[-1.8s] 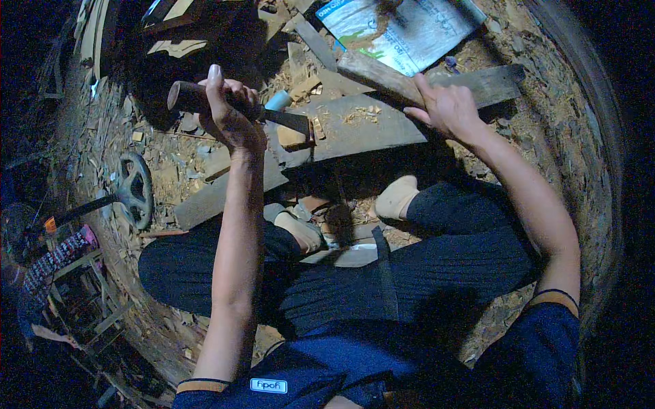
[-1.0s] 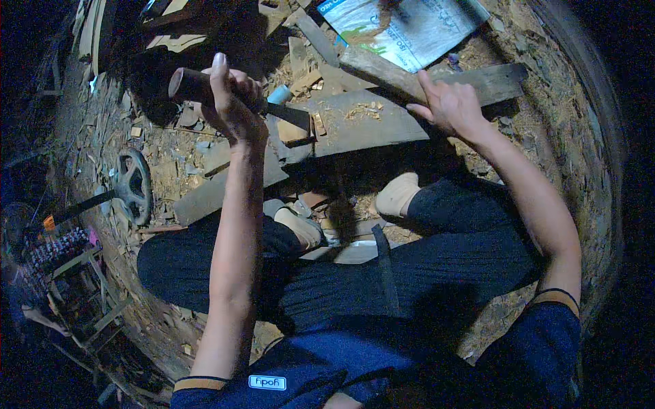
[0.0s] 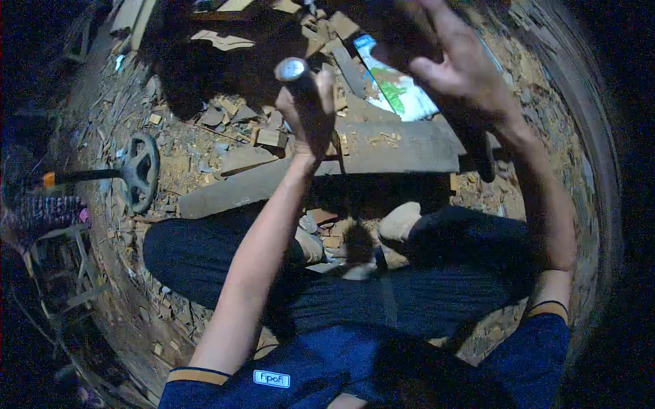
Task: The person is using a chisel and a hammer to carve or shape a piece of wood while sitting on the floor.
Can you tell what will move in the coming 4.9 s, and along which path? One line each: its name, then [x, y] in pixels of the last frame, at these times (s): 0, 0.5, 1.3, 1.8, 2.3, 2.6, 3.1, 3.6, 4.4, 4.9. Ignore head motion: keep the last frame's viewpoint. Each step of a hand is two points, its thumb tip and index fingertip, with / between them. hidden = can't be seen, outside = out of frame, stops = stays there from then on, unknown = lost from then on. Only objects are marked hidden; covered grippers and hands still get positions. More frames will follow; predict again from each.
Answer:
chisel with a dark wooden handle: [307, 102] [372, 92] [322, 101] [333, 101] [330, 106] [334, 103] [347, 95] [341, 96] [341, 101] [322, 102]
curved wooden club mallet: [435, 66] [388, 18] [357, 53] outside [362, 60] [362, 62] [388, 53] [415, 108] [412, 126] [413, 124]
left hand: [324, 75]/[319, 94] [382, 75]/[370, 50] [316, 79]/[323, 73] [340, 67]/[339, 70] [333, 75]/[340, 73] [344, 79]/[340, 75] [359, 81]/[349, 67] [355, 81]/[334, 67] [350, 86]/[334, 78] [339, 86]/[319, 62]
right hand: [410, 59]/outside [431, 69]/outside [403, 88]/[364, 24] [422, 60]/outside [425, 91]/[391, 31] [412, 91]/[385, 36] [427, 94]/[410, 43] [424, 135]/[436, 99] [424, 147]/[427, 112] [429, 149]/[437, 121]

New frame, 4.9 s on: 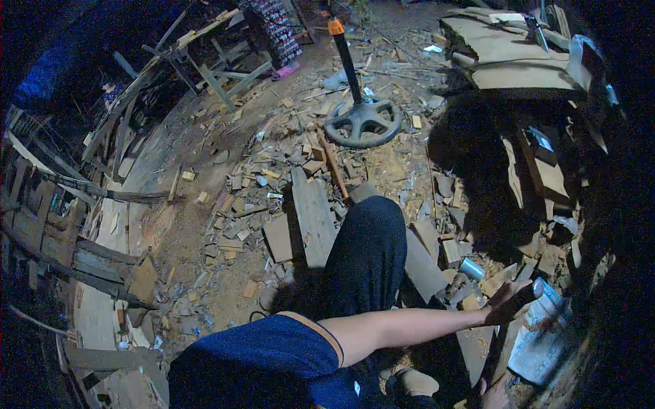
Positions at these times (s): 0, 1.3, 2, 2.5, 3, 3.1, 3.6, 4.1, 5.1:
chisel with a dark wooden handle: [515, 302] [509, 300] [508, 289] [504, 280] [493, 285] [493, 289] [470, 241] [450, 213] [459, 214]
curved wooden club mallet: [500, 358] [495, 360] [487, 358] [534, 342] [530, 297] [542, 288] [509, 346] [515, 348] [515, 348]
small tan wood block: hidden hidden [473, 310] [473, 310] [473, 310] [473, 310] [473, 310] [473, 310] [495, 283]
left hand: [528, 308]/[539, 287] [512, 290]/[515, 275] [526, 285]/[515, 287] [524, 285]/[514, 286] [511, 282]/[512, 268] [516, 289]/[512, 280] [487, 210]/[480, 217] [459, 183]/[453, 190] [469, 187]/[462, 190]
right hand: [485, 378]/[507, 373] [491, 379]/[510, 366] [479, 379]/[503, 368] [555, 332]/[587, 300] [532, 330]/[560, 292] [530, 331]/[559, 295] [497, 368]/[521, 354] [483, 334]/[481, 318] [479, 299]/[492, 282]

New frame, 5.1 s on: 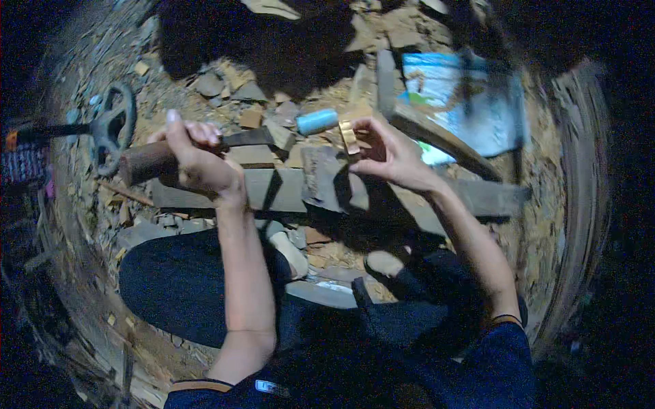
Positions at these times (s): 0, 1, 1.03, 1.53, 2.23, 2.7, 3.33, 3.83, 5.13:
chisel with a dark wooden handle: [200, 150] [310, 189] [312, 189] [322, 176] [319, 158] [322, 155] [349, 159] [343, 146] [371, 156]
curved wooden club mallet: [445, 141] [445, 141] [445, 141] [445, 141] [445, 141] [445, 141] [447, 143] [535, 214] [483, 203]
small tan wood block: [349, 139] [365, 180] [363, 179] [349, 181] stops
left hand: [171, 114]/[171, 125] [313, 131]/[302, 148] [317, 131]/[303, 149] [333, 122]/[319, 136] [308, 104]/[305, 123] [310, 98]/[305, 112] [363, 115]/[343, 124] [367, 120]/[350, 124] [402, 127]/[384, 126]
right hand: [350, 167]/[348, 130] [357, 191]/[366, 156] [354, 188]/[363, 156] [379, 177]/[389, 143] [444, 147]/[448, 126] [442, 146]/[442, 121] [445, 143]/[443, 117] [489, 171]/[504, 113] [483, 242]/[504, 176]

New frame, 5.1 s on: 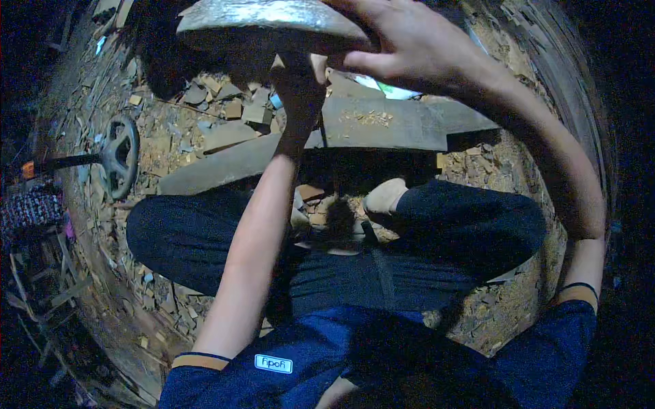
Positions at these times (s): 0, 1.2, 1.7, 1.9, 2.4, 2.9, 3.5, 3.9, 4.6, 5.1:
chisel with a dark wooden handle: [300, 82] [192, 88] [168, 122] [165, 122] [157, 124] [194, 104] [219, 104] [252, 98] stops
curved wooden club mallet: [333, 31] [401, 93] [407, 76] stops
small tan wood block: [302, 118] [302, 118] [302, 118] [302, 118] [250, 101] [309, 119] [290, 122] [275, 135] stops
left hand: [312, 51]/[300, 57] [178, 59]/[179, 70] [156, 98]/[161, 109] [153, 103]/[156, 114] [144, 100]/[145, 111] [184, 67]/[182, 82] [215, 65]/[213, 81] [251, 59]/[247, 72] [244, 57]/[241, 71] [245, 59]/[239, 71]
right hand: [344, 48]/[343, 12] [407, 111]/[410, 81] [308, 75]/[291, 69] [239, 111]/[228, 114] [257, 95]/[240, 95] [326, 114]/[306, 104] [300, 137]/[295, 93] [333, 128]/[331, 95] [338, 124]/[336, 102] [339, 124]/[337, 103]

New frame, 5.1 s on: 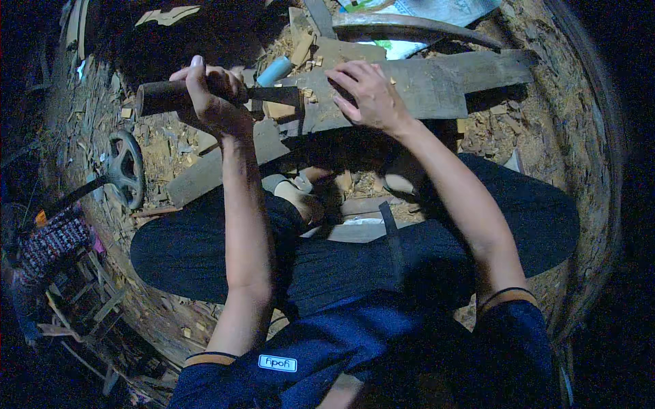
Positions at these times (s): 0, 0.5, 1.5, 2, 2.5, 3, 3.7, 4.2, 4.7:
chisel with a dark wooden handle: [220, 96] [220, 86] [246, 74] [263, 64] [243, 70] [241, 73] [274, 34] [438, 39] [426, 43]
curved wooden club mallet: [420, 27] [420, 27] outside [254, 3] [250, 2] outside [400, 13] [419, 28] [419, 28]
left hand: [197, 59]/[196, 73] [216, 46]/[211, 61] [262, 51]/[255, 59] [276, 44]/[256, 41] [262, 46]/[257, 60] [252, 53]/[253, 58] [297, 36]/[278, 32] [164, 405]/[185, 390] unknown
right hand: [340, 96]/[332, 72] [347, 42]/[349, 39] outside [222, 48]/outside [243, 42]/outside [224, 5]/outside [231, 58]/[215, 23] [399, 24]/[412, 21] [398, 49]/[408, 34]

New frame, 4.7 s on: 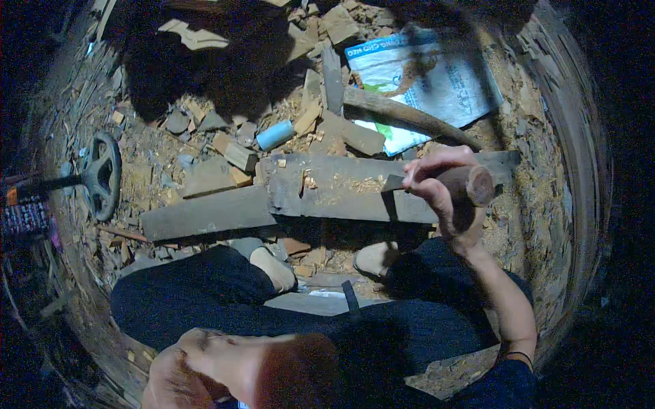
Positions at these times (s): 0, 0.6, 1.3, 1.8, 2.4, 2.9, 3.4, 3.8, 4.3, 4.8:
chisel with a dark wooden handle: [440, 184] [424, 186] [428, 182] [431, 188] [395, 159] [419, 160] [400, 168] [391, 174] [375, 167] [362, 166]
small tan wood block: [239, 176] [246, 166] [255, 152] [265, 134] [317, 176] [305, 193] [300, 176] [306, 181] [298, 174] [306, 180]
right hand: [416, 185]/[427, 168] [424, 187]/[421, 163] [406, 174]/[413, 172] [402, 178]/[412, 178] [370, 147]/[379, 138] [401, 133]/[402, 142] [377, 152]/[379, 156] [365, 160]/[367, 163] [340, 157]/[349, 160] [306, 156]/[324, 155]

